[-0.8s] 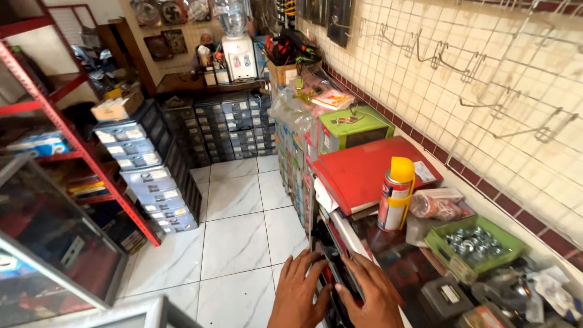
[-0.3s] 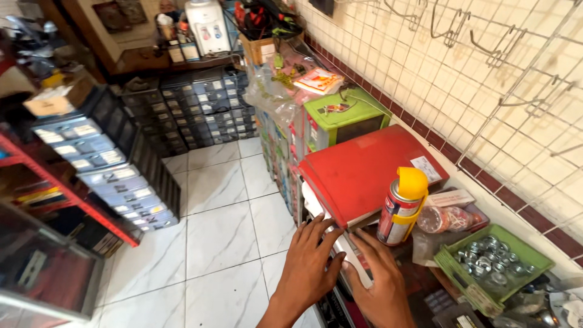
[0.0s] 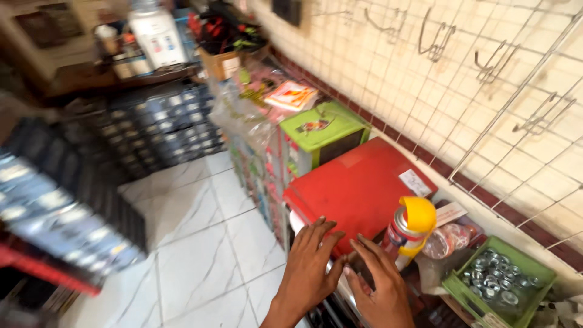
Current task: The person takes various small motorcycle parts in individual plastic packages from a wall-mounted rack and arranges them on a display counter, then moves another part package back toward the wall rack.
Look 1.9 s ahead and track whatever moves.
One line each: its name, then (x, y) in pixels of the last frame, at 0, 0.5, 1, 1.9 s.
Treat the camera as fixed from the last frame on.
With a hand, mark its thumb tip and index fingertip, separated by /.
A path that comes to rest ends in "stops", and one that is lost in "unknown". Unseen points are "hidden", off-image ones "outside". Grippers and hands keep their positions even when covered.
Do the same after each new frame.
left hand: (342, 259)/(341, 234) (334, 187)/(337, 166) (392, 80)/(404, 50) outside
right hand: (349, 272)/(355, 241) (339, 200)/(348, 176) (385, 92)/(407, 54) outside

